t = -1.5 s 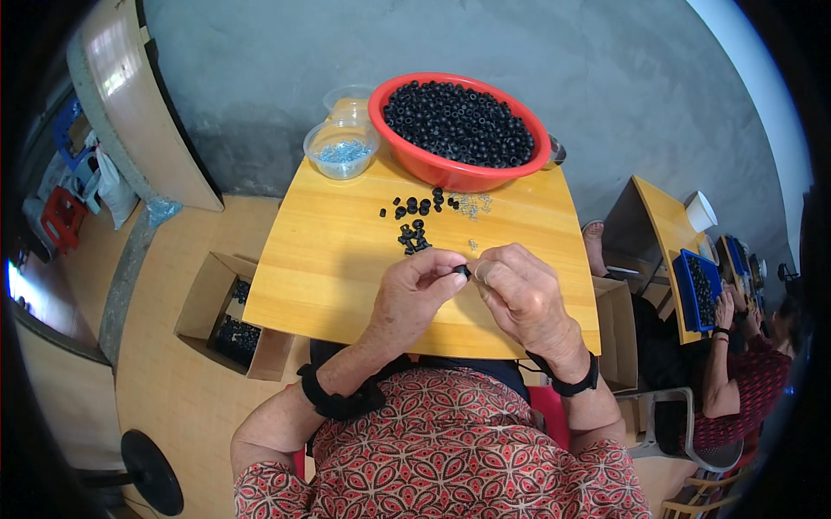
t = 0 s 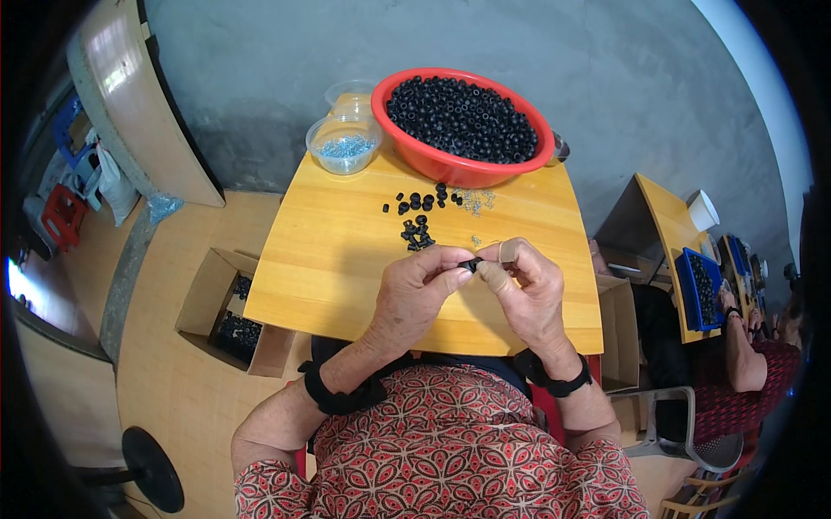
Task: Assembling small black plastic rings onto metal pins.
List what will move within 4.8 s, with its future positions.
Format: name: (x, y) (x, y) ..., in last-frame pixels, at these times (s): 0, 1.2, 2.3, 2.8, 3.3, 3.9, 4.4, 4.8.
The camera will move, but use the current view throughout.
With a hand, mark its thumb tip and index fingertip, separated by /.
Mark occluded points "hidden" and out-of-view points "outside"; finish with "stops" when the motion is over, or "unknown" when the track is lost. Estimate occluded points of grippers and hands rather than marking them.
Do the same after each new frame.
black plastic ring: (466, 266) (466, 263) (467, 268) (466, 270) (470, 276) (450, 252) (216, 254) hidden
small black plastic plug: (476, 262) (471, 262) (471, 267) (470, 271) (474, 279) (454, 249) hidden hidden
left hand: (464, 274)/(468, 259) (461, 271)/(467, 262) (463, 275)/(468, 265) (462, 271)/(467, 264) (463, 282)/(470, 275) (445, 260)/(453, 259) (210, 254)/(217, 250) (210, 262)/(217, 259)
right hand: (482, 270)/(486, 263) (488, 276)/(489, 265) (477, 282)/(481, 267) (469, 285)/(475, 258) (473, 285)/(481, 266) (465, 274)/(469, 246) (494, 241)/(496, 235) (438, 212)/(431, 211)

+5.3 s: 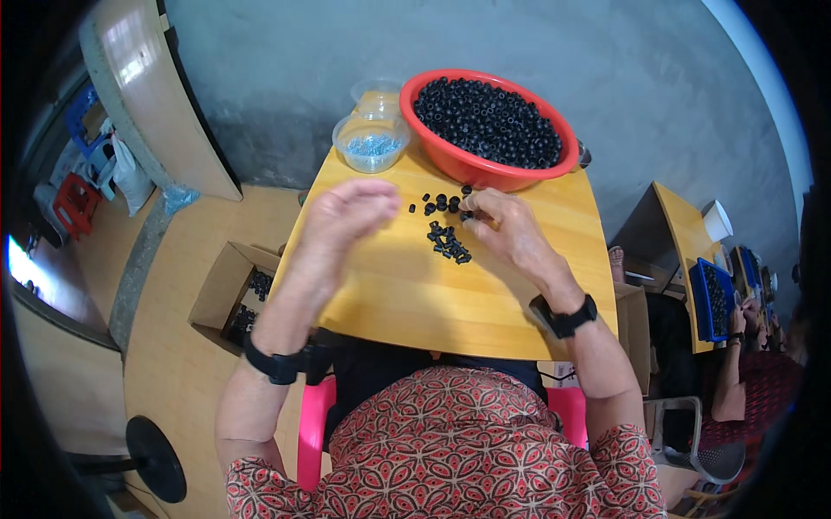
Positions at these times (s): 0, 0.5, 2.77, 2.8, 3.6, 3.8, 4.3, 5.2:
black plastic ring: (466, 215) (475, 258) (455, 258) (456, 258) (484, 271) (486, 274) (485, 276) (379, 217)
tiny metal spring pin: hidden hidden (505, 233) (506, 234) (501, 273) (495, 277) hidden hidden
left hand: (385, 200)/(390, 188) (464, 254)/(467, 247) (453, 258)/(454, 252) (453, 259)/(454, 253) (481, 280)/(483, 263) (483, 283)/(485, 265) (485, 283)/(487, 269) (374, 222)/(375, 210)
right hand: (472, 225)/(469, 215) (480, 266)/(487, 255) (517, 239)/(513, 230) (516, 239)/(511, 230) (513, 277)/(515, 269) (508, 283)/(508, 277) (504, 277)/(503, 270) (481, 244)/(474, 232)

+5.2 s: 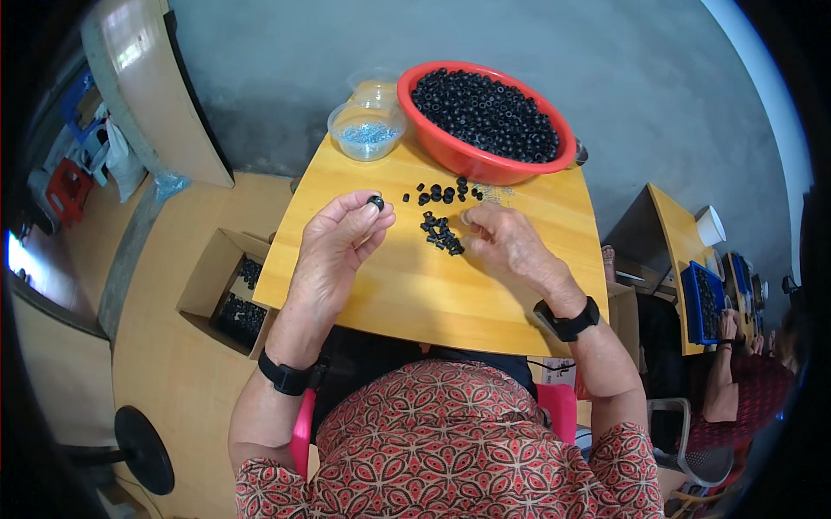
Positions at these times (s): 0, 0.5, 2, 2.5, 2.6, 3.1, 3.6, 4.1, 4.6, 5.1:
black plastic ring: (375, 202) (348, 188) (379, 207) (392, 209) (397, 210) (460, 223) (491, 257) (494, 268) (500, 274) (501, 275)
small black plastic plug: (461, 197) hidden hidden hidden hidden (477, 226) (510, 260) (522, 265) (520, 268) (514, 270)
left hand: (369, 208)/(371, 196) (343, 193)/(345, 185) (375, 210)/(378, 203) (389, 210)/(392, 202) (393, 212)/(396, 205) (456, 227)/(457, 215) (492, 264)/(490, 249) (492, 276)/(493, 260) (498, 282)/(504, 263) (498, 282)/(506, 267)
right hand: (477, 236)/(469, 224) (467, 214)/(465, 198) (472, 206)/(464, 193) (466, 209)/(464, 200) (467, 209)/(464, 201) (483, 243)/(486, 231) (518, 271)/(521, 265) (522, 275)/(528, 267) (520, 277)/(523, 265) (513, 280)/(517, 271)

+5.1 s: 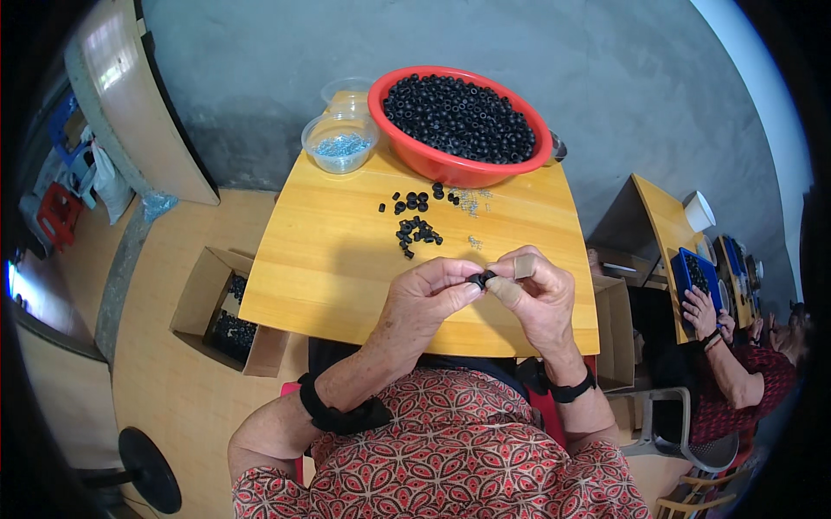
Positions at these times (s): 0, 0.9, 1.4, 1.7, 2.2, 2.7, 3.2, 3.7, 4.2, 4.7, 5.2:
left hand: (473, 288)/(481, 272) (474, 292)/(482, 279) (473, 288)/(480, 282) (471, 288)/(477, 280) (469, 283)/(477, 274) (470, 291)/(476, 284) (468, 292)/(474, 286) (469, 290)/(477, 293) (467, 292)/(475, 294) (469, 293)/(478, 298) (467, 298)/(475, 302)
right hand: (489, 285)/(493, 276) (481, 303)/(490, 278) (480, 301)/(488, 279) (478, 298)/(486, 286) (482, 295)/(492, 280) (475, 295)/(491, 295) (476, 296)/(494, 298) (473, 294)/(490, 297) (468, 297)/(489, 300) stops

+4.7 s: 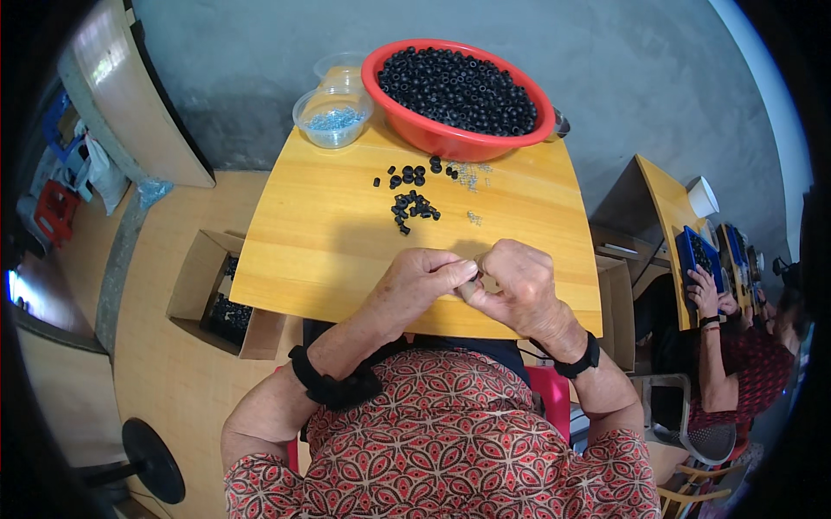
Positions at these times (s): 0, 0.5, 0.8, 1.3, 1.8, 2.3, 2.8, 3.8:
small black plastic plug: hidden hidden hidden hidden (483, 271) (502, 265) (491, 266) (481, 265)
left hand: (468, 271)/(477, 276) (465, 276)/(474, 280) (471, 266)/(479, 271) (460, 262)/(469, 253) (469, 277)/(479, 270) (474, 280)/(486, 266) (474, 279)/(486, 263) (472, 276)/(475, 265)
right hand: (467, 279)/(488, 277) (465, 278)/(486, 280) (472, 266)/(493, 267) (475, 277)/(486, 267) (498, 279)/(492, 264) (509, 276)/(515, 269) (500, 277)/(511, 274) (485, 285)/(493, 272)

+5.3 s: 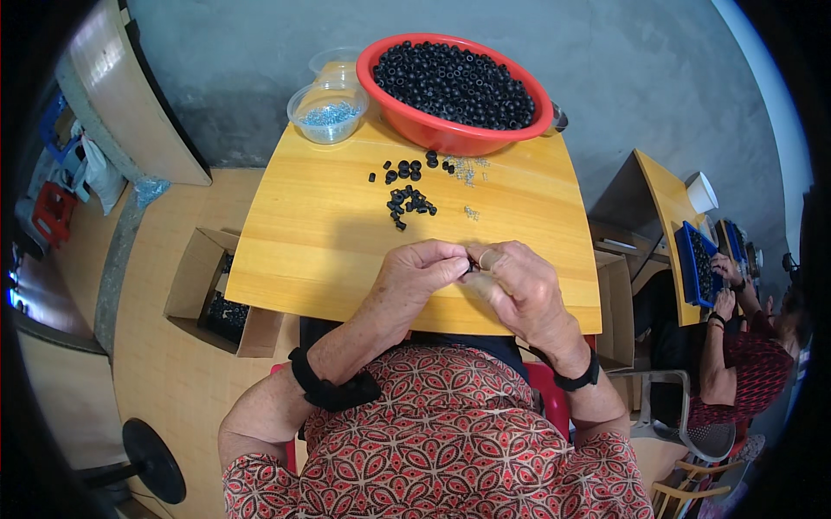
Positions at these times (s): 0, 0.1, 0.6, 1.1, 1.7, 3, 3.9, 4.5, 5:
left hand: (462, 264)/(472, 258) (463, 262)/(474, 256) (465, 271)/(474, 257) (465, 269)/(473, 256) (464, 267)/(465, 245) (463, 264)/(469, 262) (457, 275)/(460, 269) (463, 286)/(467, 295) (467, 273)/(468, 267)
right hand: (478, 280)/(476, 257) (486, 275)/(481, 258) (495, 265)/(493, 261) (491, 271)/(492, 265) (475, 277)/(479, 262) (473, 274)/(483, 262) (466, 281)/(482, 280) (465, 299)/(478, 287) (467, 283)/(485, 277)

